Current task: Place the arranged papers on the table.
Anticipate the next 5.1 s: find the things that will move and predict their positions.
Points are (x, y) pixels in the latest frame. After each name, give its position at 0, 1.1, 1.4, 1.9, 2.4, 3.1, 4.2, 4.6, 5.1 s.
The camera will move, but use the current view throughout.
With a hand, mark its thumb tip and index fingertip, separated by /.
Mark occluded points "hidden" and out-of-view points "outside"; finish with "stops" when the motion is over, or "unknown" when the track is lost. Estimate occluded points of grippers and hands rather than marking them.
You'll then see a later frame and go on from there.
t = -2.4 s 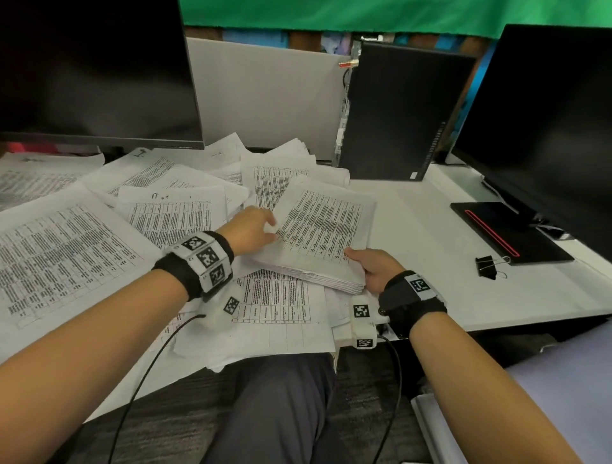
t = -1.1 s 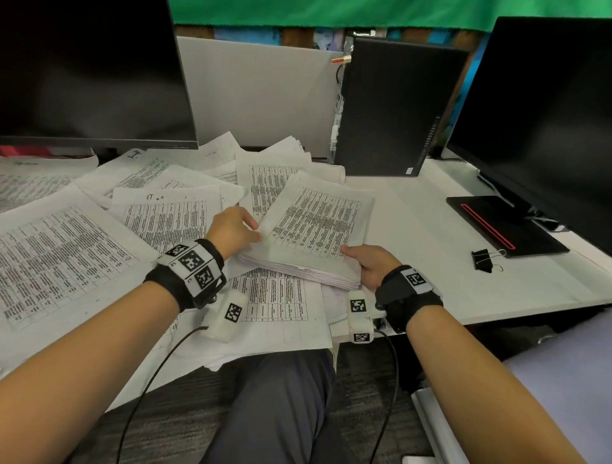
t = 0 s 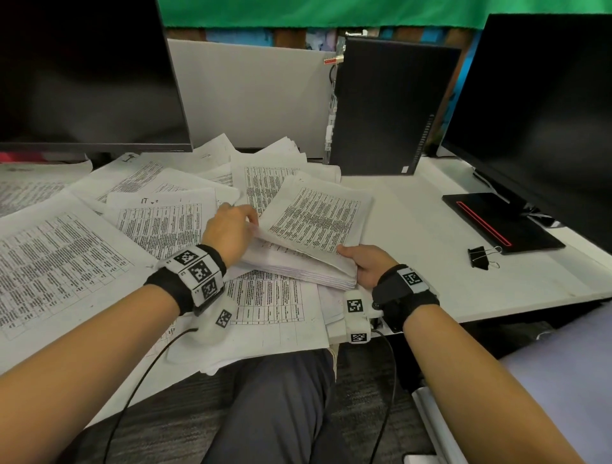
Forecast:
thick stack of printed papers: (310, 224) (322, 224) (318, 224) (314, 212) (311, 217) (309, 219) (339, 146) (330, 175) (386, 221)
second bundle of printed papers: (263, 184) (263, 184) (263, 184) (263, 184) (263, 184) (263, 184) hidden hidden (278, 194)
left hand: (251, 225)/(257, 225) (271, 208)/(278, 186) (269, 228)/(274, 216) (266, 193)/(279, 191) (221, 189)/(256, 181) (247, 230)/(266, 201) (287, 167)/(286, 141) (286, 197)/(283, 197) (266, 226)/(251, 214)
right hand: (335, 250)/(335, 252) (338, 248)/(337, 250) (336, 248)/(331, 248) (337, 238)/(331, 244) (340, 237)/(333, 244) (354, 246)/(346, 251) (346, 191)/(354, 162) (334, 231)/(335, 220) (429, 226)/(446, 225)

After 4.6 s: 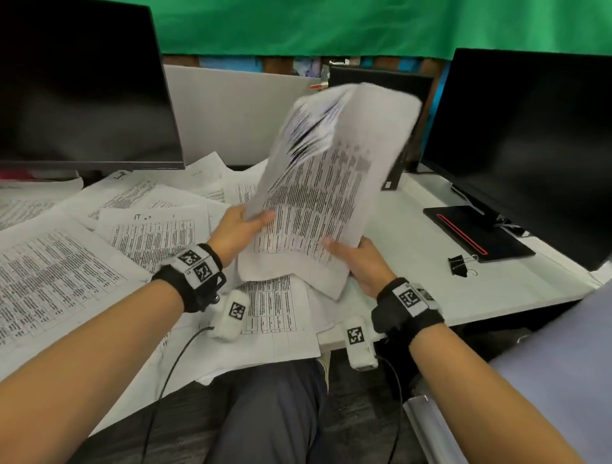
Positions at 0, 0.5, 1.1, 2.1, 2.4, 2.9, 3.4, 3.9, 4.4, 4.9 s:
thick stack of printed papers: (320, 191) (374, 233) (355, 227) stops
second bundle of printed papers: hidden (269, 208) (268, 192) (257, 133) (272, 189) (168, 198) (221, 235) (229, 228) (205, 209) (176, 198)
left hand: (277, 211)/(275, 211) (258, 239)/(242, 227) (227, 231)/(226, 213) (236, 141)/(221, 120) (248, 175)/(247, 166) (169, 219)/(177, 225) (194, 238)/(194, 231) (170, 221)/(192, 229) (182, 230)/(187, 232) (168, 222)/(189, 217)
right hand: (323, 242)/(324, 232) (411, 237)/(427, 236) (305, 214)/(306, 224) (293, 149)/(295, 128) (290, 185)/(299, 181) (259, 203)/(263, 210) (302, 119)/(302, 106) (276, 229)/(263, 221) (277, 223)/(291, 212) (256, 228)/(261, 218)

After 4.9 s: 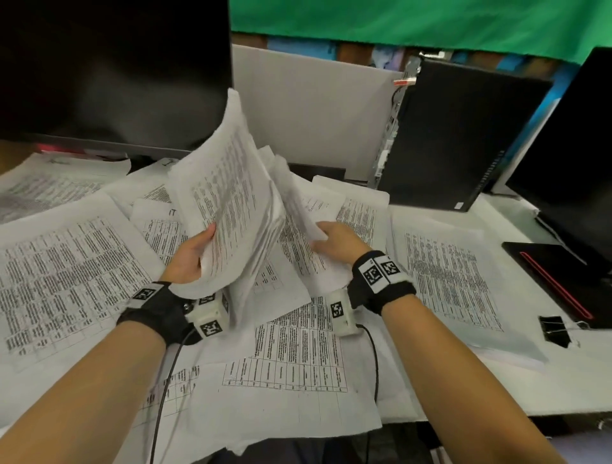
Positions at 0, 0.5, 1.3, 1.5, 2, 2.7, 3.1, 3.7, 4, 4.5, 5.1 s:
second bundle of printed papers: (228, 206) (265, 249) (251, 221) (249, 211) (257, 217) (277, 259) (351, 161) (390, 148) (435, 201) (414, 218) (476, 274)
left hand: (213, 227)/(237, 226) (233, 251)/(243, 250) (226, 242)/(232, 235) (222, 224)/(229, 232) (228, 223)/(236, 237) (249, 247)/(248, 237) (269, 146)/(260, 125) (337, 73)/(329, 37) (319, 247)/(294, 225) (322, 219)/(303, 210) (357, 314)/(367, 292)
right hand: (308, 244)/(313, 232) (385, 179)/(380, 176) (338, 248)/(351, 267) (314, 312)/(332, 300) (421, 201)/(421, 196) (314, 244)/(318, 236) (369, 171)/(368, 152) (418, 78)/(434, 54) (347, 231)/(356, 218) (357, 240)/(362, 230) (487, 282)/(507, 295)

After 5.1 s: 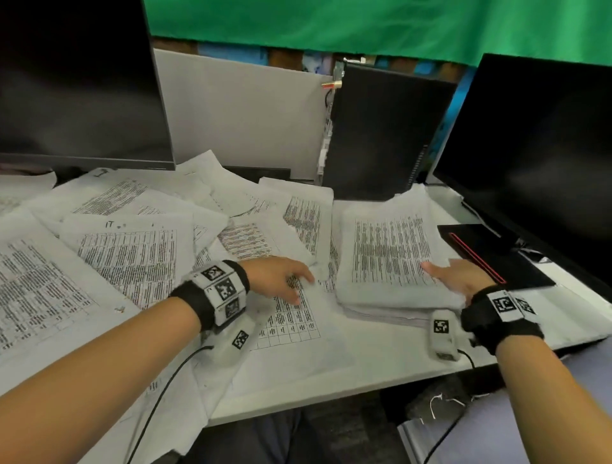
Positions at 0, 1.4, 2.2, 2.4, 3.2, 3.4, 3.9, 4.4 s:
third bundle of printed papers: (298, 220) (267, 229) (313, 110) (276, 182) (231, 245) (206, 219) (207, 215) (239, 254)
left hand: (301, 304)/(312, 282) (225, 255)/(231, 253) (218, 153)/(257, 175) (253, 234)/(260, 226) (205, 272)/(207, 269) (182, 255)/(194, 258) (191, 258)/(200, 253) (195, 279)/(196, 274)
right hand: (415, 260)/(435, 271) (295, 245)/(303, 237) (346, 138)/(337, 142) (317, 195)/(307, 208) (286, 243)/(296, 253) (284, 260)/(297, 266) (369, 177)/(360, 182) (369, 178)/(365, 186)

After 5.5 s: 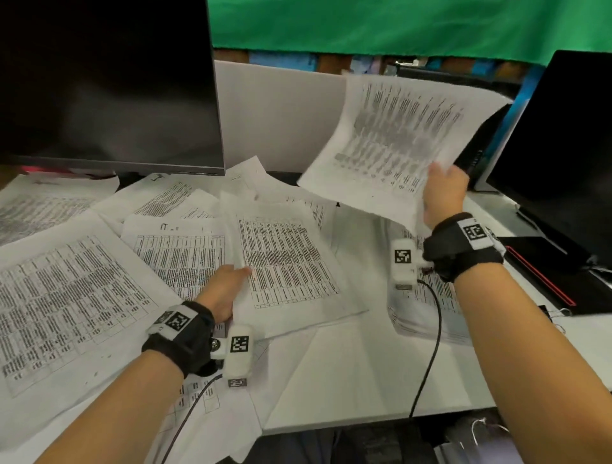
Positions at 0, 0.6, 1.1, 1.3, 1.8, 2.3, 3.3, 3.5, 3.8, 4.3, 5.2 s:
third bundle of printed papers: (287, 263) (287, 257) (236, 207) (244, 210) (285, 276) (302, 216) (361, 194) (357, 193) (398, 200) (434, 270) (441, 272)
bundle of printed papers marked IT: hidden hidden hidden hidden hidden hidden hidden hidden hidden (273, 307) (309, 272)
left hand: (253, 267)/(254, 272) (261, 276)/(257, 270) (235, 260)/(240, 256) (231, 264)/(234, 262) (245, 251)/(253, 256) (270, 245)/(268, 219) (331, 173)/(336, 158) (322, 207)/(320, 196) (345, 224)/(349, 217) (276, 285)/(292, 280) (294, 291)/(286, 261)
right hand: (434, 163)/(429, 168) (317, 241)/(321, 249) (303, 250)/(307, 252) (354, 220)/(355, 220) (353, 222)/(353, 223) (339, 229)/(335, 238) (380, 197)/(385, 175) (362, 249)/(363, 232) (436, 225)/(433, 227) (480, 295)/(495, 289) (336, 282)/(328, 276)

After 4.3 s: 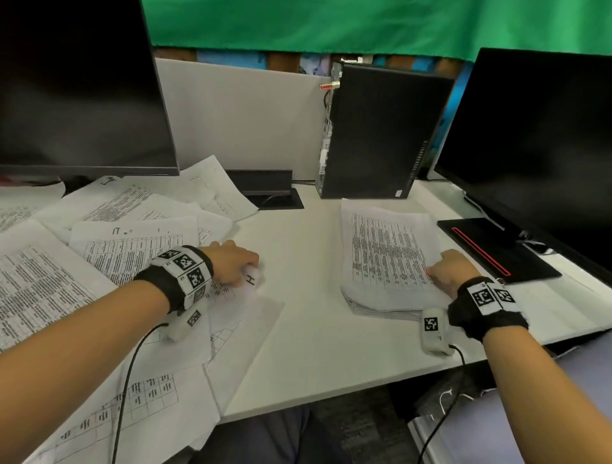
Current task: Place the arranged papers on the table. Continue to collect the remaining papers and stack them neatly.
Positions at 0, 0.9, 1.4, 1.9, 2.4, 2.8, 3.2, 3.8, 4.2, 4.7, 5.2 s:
bundle of printed papers marked IT: (234, 301) (268, 264) (261, 264) (276, 248) (229, 198) (164, 192) (206, 222) (217, 249) (229, 252) (219, 235) (226, 253)
sheet with printed table: (29, 292) (29, 292) (29, 292) (29, 292) (29, 292) (29, 292) (29, 292) (29, 292) (29, 292) (29, 292) (58, 298)
left hand: (236, 280)/(253, 274) (252, 283)/(244, 255) (269, 271)/(279, 256) (274, 244)/(270, 238) (192, 218)/(196, 203) (163, 237)/(170, 241) (178, 251)/(192, 254) (172, 245)/(169, 248) (200, 272)/(191, 252) (97, 220)/(86, 209) (23, 301)/outside
right hand: (429, 273)/(442, 267) (296, 272)/(289, 268) (288, 258)/(277, 264) (293, 252)/(290, 241) (299, 203)/(281, 212) (215, 307)/(229, 300) (298, 216)/(300, 222) (275, 235)/(275, 234) (254, 277)/(262, 265) (247, 260)/(251, 250) (245, 261)/(262, 259)

